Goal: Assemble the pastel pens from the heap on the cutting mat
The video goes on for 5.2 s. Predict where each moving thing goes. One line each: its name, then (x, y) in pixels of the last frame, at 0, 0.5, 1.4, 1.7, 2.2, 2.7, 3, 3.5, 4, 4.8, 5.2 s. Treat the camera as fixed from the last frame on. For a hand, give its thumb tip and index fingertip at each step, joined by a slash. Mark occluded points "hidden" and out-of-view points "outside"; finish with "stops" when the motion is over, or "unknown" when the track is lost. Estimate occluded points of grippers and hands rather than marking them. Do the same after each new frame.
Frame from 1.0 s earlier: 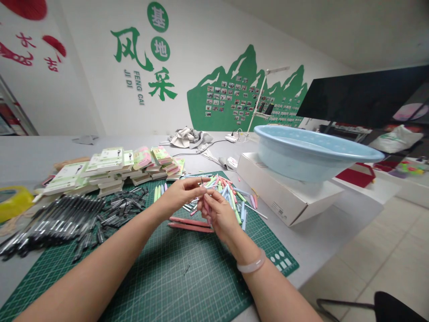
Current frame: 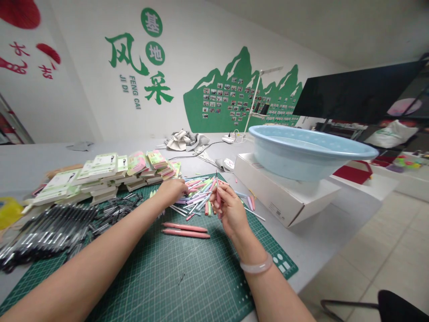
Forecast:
pink pen barrel: (218, 196) (216, 195) (215, 193) (211, 203) (201, 209) (199, 209) (198, 211) (197, 212) (196, 219) (199, 218) (200, 214)
thin pen refill: (217, 178) (215, 178) (214, 179) (207, 187) (194, 192) (196, 195) (196, 195) (195, 194) (194, 197) (193, 194) (196, 186)
left hand: (186, 193)/(187, 196) (188, 193)/(188, 197) (190, 192)/(190, 192) (190, 186)/(190, 185) (188, 180)/(190, 178) (195, 188)/(196, 186) (195, 188)/(196, 186) (196, 188)/(196, 184) (197, 187)/(195, 183) (194, 186)/(193, 185) (199, 189)/(199, 187)
right hand: (220, 189)/(216, 192) (218, 189)/(215, 192) (216, 191)/(212, 193) (210, 194)/(207, 197) (199, 201)/(197, 204) (200, 201)/(197, 204) (198, 201)/(193, 203) (198, 201)/(195, 202) (196, 206)/(195, 196) (200, 199)/(196, 202) (202, 198)/(197, 195)

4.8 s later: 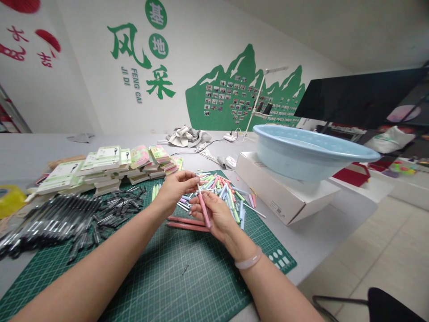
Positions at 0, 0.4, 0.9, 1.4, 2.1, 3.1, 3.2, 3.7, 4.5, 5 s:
pink pen barrel: (204, 211) (206, 207) (225, 194) (240, 187) (233, 192) (217, 199) (217, 199) (216, 200) (208, 209) (203, 204)
pink pen tip section: hidden hidden hidden hidden hidden (205, 156) (204, 156) (211, 178) (200, 187) (197, 183)
thin pen refill: (199, 189) (203, 180) (225, 173) (242, 169) (233, 171) (209, 176) (209, 176) hidden hidden hidden
left hand: (201, 180)/(198, 180) (206, 183)/(205, 181) (198, 184)/(199, 184) (198, 192)/(200, 193) (206, 181)/(204, 180) (204, 149)/(204, 151) (204, 150)/(203, 152) (213, 175)/(212, 174) (201, 183)/(201, 181) (202, 186)/(201, 183)
right hand: (206, 193)/(201, 196) (208, 192)/(203, 190) (225, 183)/(224, 178) (242, 177)/(240, 173) (233, 180)/(231, 175) (216, 188)/(212, 185) (216, 188)/(212, 185) (214, 189)/(213, 186) (202, 199)/(201, 197) (203, 196)/(200, 197)

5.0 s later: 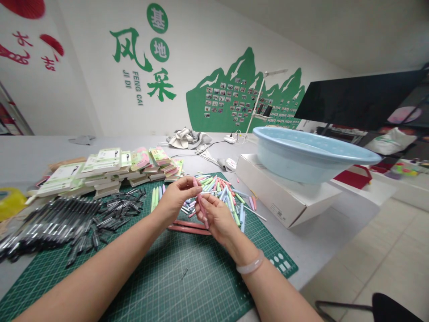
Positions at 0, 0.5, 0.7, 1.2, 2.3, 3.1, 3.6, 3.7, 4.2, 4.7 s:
pink pen barrel: (202, 207) (204, 214) (203, 214) (203, 214) (203, 214) (201, 211) (204, 212) (203, 206) (197, 197) (198, 196)
pink pen tip section: (196, 186) (199, 186) (198, 185) (200, 186) (200, 186) (197, 187) (197, 195) (194, 192) (189, 189) (188, 187)
left hand: (202, 189)/(200, 186) (202, 190)/(203, 180) (202, 189)/(201, 179) (201, 186)/(204, 179) (202, 186)/(206, 181) (200, 185)/(203, 185) (199, 186)/(201, 189) (194, 184)/(196, 185) (187, 182)/(189, 182) (187, 181)/(190, 181)
right hand: (203, 199)/(199, 200) (203, 198)/(199, 199) (203, 199)/(199, 199) (203, 198)/(199, 199) (205, 197)/(199, 199) (199, 201)/(194, 206) (203, 197)/(192, 204) (206, 195)/(195, 199) (203, 200)/(196, 194) (205, 200)/(198, 191)

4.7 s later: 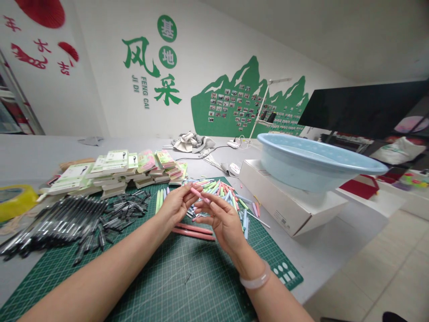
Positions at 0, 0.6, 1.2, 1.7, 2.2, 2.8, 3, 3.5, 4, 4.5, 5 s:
pink pen barrel: (203, 199) (204, 199) (202, 197) (202, 198) (204, 215) (202, 212) (201, 216) (203, 216) (201, 211) (205, 208) (203, 220)
pink pen tip section: (194, 191) (195, 190) (191, 187) (185, 177) (199, 192) (196, 191) (195, 194) (197, 194) (198, 195) (203, 187) (201, 194)
left hand: (192, 185)/(196, 185) (192, 183)/(194, 184) (191, 181)/(191, 182) (190, 176)/(190, 177) (201, 186)/(207, 190) (198, 182)/(207, 183) (197, 183)/(204, 187) (197, 182)/(209, 190) (201, 183)/(207, 193) (202, 186)/(210, 187) (205, 192)/(207, 191)
right hand: (212, 204)/(204, 195) (214, 204)/(206, 195) (212, 204)/(204, 195) (212, 201)/(205, 192) (207, 204)/(200, 211) (205, 207)/(199, 214) (203, 208)/(197, 216) (205, 208)/(193, 215) (202, 206)/(198, 212) (205, 206)/(202, 203) (200, 213)/(201, 202)

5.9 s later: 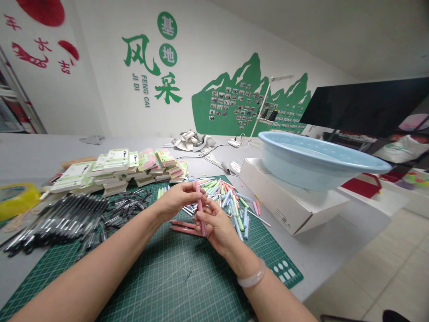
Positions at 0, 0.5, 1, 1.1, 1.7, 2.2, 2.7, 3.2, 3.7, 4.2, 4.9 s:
pink pen barrel: (202, 222) (202, 221) (202, 222) (202, 222) (202, 224) (206, 226) (205, 227) (202, 224) (209, 217) (204, 218) (201, 212)
pink pen tip section: (198, 191) (198, 190) (198, 188) (197, 186) (189, 180) (185, 188) (189, 187) (185, 193) (188, 208) (191, 191) (180, 174)
thin pen refill: hidden hidden hidden hidden (195, 198) (199, 202) (198, 203) (196, 202) (208, 194) (201, 196) (193, 183)
left hand: (203, 196)/(204, 194) (203, 196)/(202, 194) (201, 192)/(206, 191) (201, 190)/(205, 189) (189, 174)/(193, 175) (190, 185)/(190, 189) (198, 189)/(199, 192) (195, 198)/(194, 200) (188, 218)/(193, 218) (206, 192)/(206, 194) (196, 178)/(192, 185)
right hand: (198, 214)/(200, 201) (199, 214)/(201, 204) (199, 214)/(200, 200) (198, 215)/(198, 199) (197, 216)/(196, 204) (199, 215)/(200, 207) (199, 216)/(199, 207) (198, 218)/(195, 208) (207, 206)/(206, 199) (203, 209)/(200, 199) (200, 216)/(197, 210)

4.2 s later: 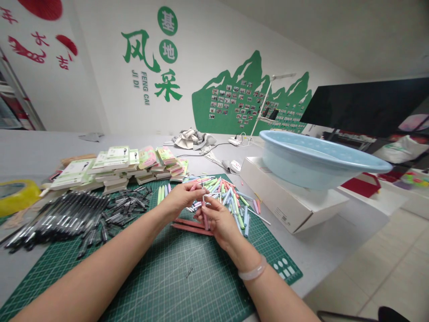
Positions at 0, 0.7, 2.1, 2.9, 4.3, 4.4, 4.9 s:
pink pen tip section: (192, 189) (182, 172) (187, 173) hidden hidden hidden hidden
thin pen refill: (202, 194) (194, 181) (196, 179) (200, 191) hidden hidden hidden
left hand: (207, 190)/(207, 193) (198, 176)/(193, 183) (200, 174)/(198, 182) (204, 191)/(201, 199) (204, 194)/(202, 200) stops
right hand: (204, 207)/(201, 198) (201, 214)/(199, 208) (204, 207)/(204, 199) (202, 209)/(198, 204) (202, 210)/(198, 208) stops

